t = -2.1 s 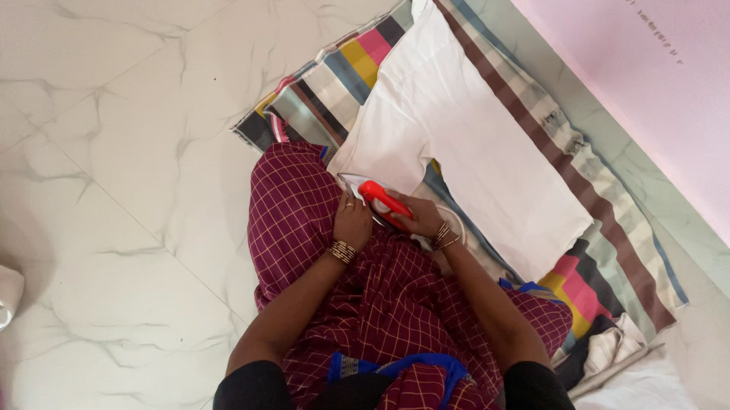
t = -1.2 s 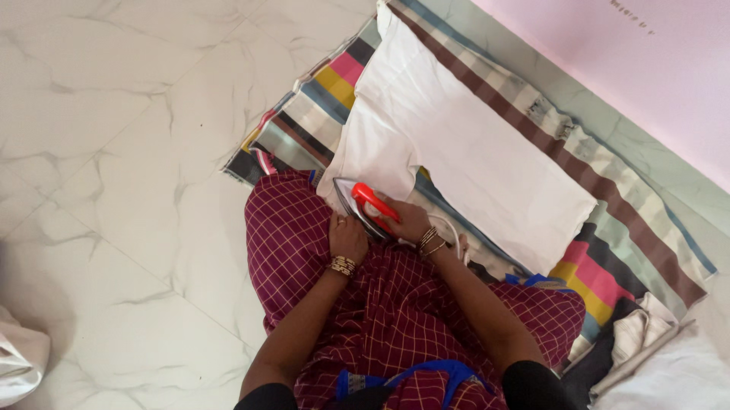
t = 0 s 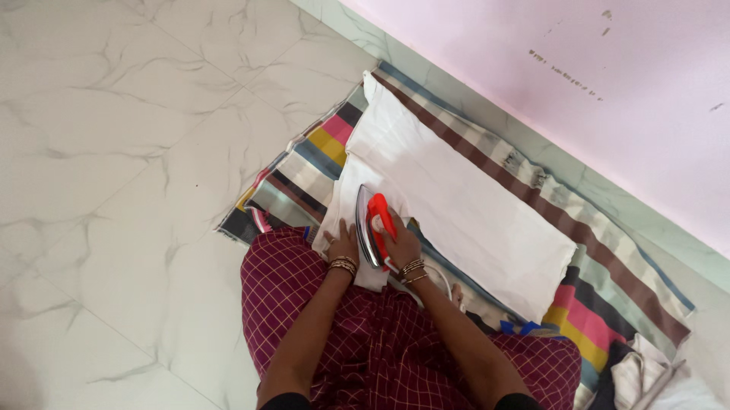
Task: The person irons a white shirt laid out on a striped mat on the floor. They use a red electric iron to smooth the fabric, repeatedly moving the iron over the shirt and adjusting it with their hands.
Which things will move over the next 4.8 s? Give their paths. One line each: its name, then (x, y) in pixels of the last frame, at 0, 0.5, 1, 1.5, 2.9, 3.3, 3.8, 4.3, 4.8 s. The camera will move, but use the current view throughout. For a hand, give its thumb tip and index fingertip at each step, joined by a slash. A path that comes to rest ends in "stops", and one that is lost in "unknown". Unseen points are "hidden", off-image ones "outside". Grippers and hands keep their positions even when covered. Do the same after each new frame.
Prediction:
red electric iron: (375, 227) (367, 204) (366, 189) (362, 177) (365, 160) (365, 152) (368, 139) (371, 129) (383, 124)
left hand: (351, 249)/(354, 223) (356, 273)/(352, 223) (347, 252)/(353, 223) (347, 248)/(352, 221) (343, 249)/(352, 220) (344, 248)/(352, 219) (345, 250)/(352, 219) (351, 250)/(353, 219) (351, 248)/(353, 218)
right hand: (383, 230)/(391, 206) (372, 206)/(379, 185) (370, 187)/(378, 165) (369, 175)/(375, 155) (371, 160)/(376, 141) (370, 150)/(377, 132) (372, 134)/(381, 118) (376, 125)/(385, 109) (390, 122)/(398, 104)

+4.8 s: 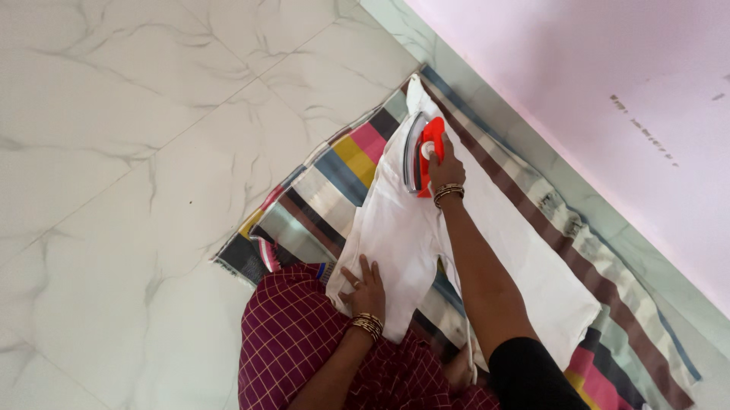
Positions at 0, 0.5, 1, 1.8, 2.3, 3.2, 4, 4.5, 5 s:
red electric iron: (423, 154) (452, 190) (475, 232) (527, 294) (543, 337) (502, 351) (466, 323) (449, 305) (509, 350)
left hand: (367, 296)/(374, 261) (369, 306)/(372, 260) (363, 317)/(364, 260) (350, 309)/(352, 254) (345, 313)/(347, 257) (344, 314)/(345, 260) (345, 318)/(348, 265) (347, 321)/(351, 265) (349, 317)/(354, 261)
right hand: (432, 153)/(446, 133) (459, 189)/(474, 172) (480, 233)/(496, 221) (530, 296)/(546, 289) (551, 337)/(567, 333) (513, 364)/(520, 336) (478, 335)/(481, 306) (464, 317)/(465, 289) (517, 361)/(525, 333)

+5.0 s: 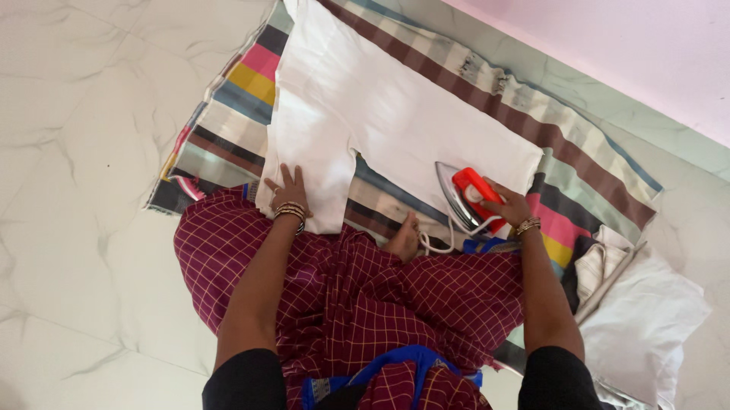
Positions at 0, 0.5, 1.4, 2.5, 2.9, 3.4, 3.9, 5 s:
red electric iron: (471, 198) (471, 191) (517, 175) (474, 141) (506, 176) (499, 161) (488, 154) (422, 117)
left hand: (310, 217)/(297, 165) (307, 212)/(295, 161) (305, 213)/(294, 161) (297, 209)/(285, 153) (297, 175)/(293, 143) (329, 178)/(322, 151) stops
right hand: (479, 204)/(483, 178) (478, 194)/(489, 174) (522, 176)/(544, 168) (478, 141)/(496, 130) (511, 166)/(531, 161) (505, 155)/(527, 144) (496, 149)/(518, 139) (427, 109)/(446, 94)

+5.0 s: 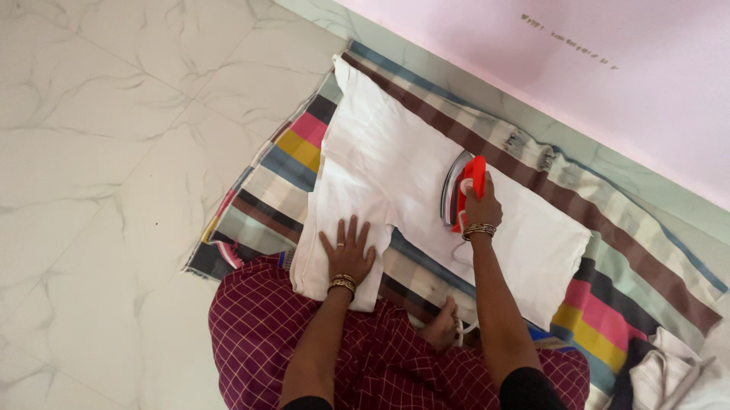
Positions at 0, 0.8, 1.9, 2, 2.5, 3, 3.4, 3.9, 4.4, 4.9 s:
red electric iron: (463, 191) (388, 138) (414, 152) (434, 167) (538, 261) (552, 277) (541, 281) (524, 286) (497, 281) (458, 260)
left hand: (371, 249)/(366, 222) (368, 246)/(361, 220) (374, 253)/(367, 226) (372, 257)/(365, 230) (374, 264)/(368, 239) (378, 256)/(370, 230) (374, 261)/(367, 232) (376, 280)/(369, 249) (376, 272)/(371, 242) (377, 259)/(370, 236)
right hand: (469, 185)/(488, 171) (390, 135)/(405, 116) (418, 147)/(430, 129) (440, 167)/(453, 147) (547, 261)/(570, 251) (558, 280)/(578, 268) (544, 279)/(565, 267) (532, 295)/(542, 265) (507, 289)/(509, 259) (469, 267)/(466, 237)

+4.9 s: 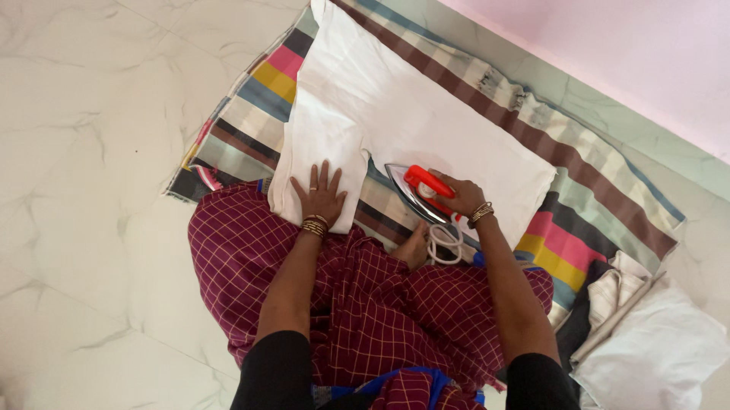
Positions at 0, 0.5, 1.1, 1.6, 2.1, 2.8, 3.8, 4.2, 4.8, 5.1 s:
red electric iron: (423, 192) (409, 177) (403, 149) (397, 133) (374, 101) (330, 90) (330, 121) (337, 134) (346, 172) (340, 185)
left hand: (345, 191)/(338, 168) (344, 191)/(338, 169) (344, 190)/(339, 167) (345, 188)/(340, 167) (347, 188)/(341, 167) (345, 188)/(340, 167) (347, 189)/(341, 168) (348, 197)/(343, 173) (334, 234)/(324, 227) (337, 229)/(323, 224)
right hand: (434, 198)/(432, 170) (416, 181)/(418, 154) (411, 152)/(412, 123) (406, 136)/(410, 110) (381, 103)/(381, 75) (339, 91)/(335, 61) (340, 123)/(331, 95) (343, 138)/(336, 107) (351, 176)/(346, 145) (348, 191)/(342, 160)

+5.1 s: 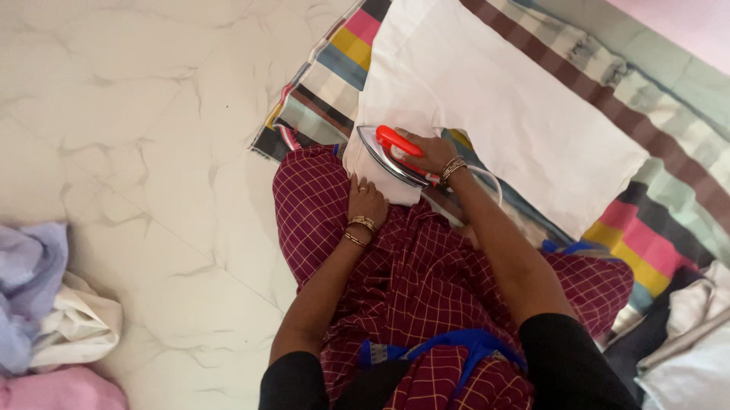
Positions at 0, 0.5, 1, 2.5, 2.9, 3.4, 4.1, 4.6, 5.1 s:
red electric iron: (395, 155) (393, 175) (399, 197) (590, 216) (623, 204) (650, 216) (558, 214) (502, 191) (480, 177)
left hand: (388, 199)/(375, 193) (386, 200)/(371, 195) (379, 197)/(367, 188) (403, 222)/(406, 191) (402, 219)/(404, 189) (426, 204)/(425, 174) (409, 199)/(411, 172) stops
right hand: (401, 161)/(399, 129) (396, 183)/(391, 157) (406, 210)/(400, 184) (592, 214)/(623, 212) (630, 206)/(661, 201) (649, 221)/(690, 209) (575, 228)/(580, 196) (521, 202)/(516, 171) (499, 188)/(494, 161)

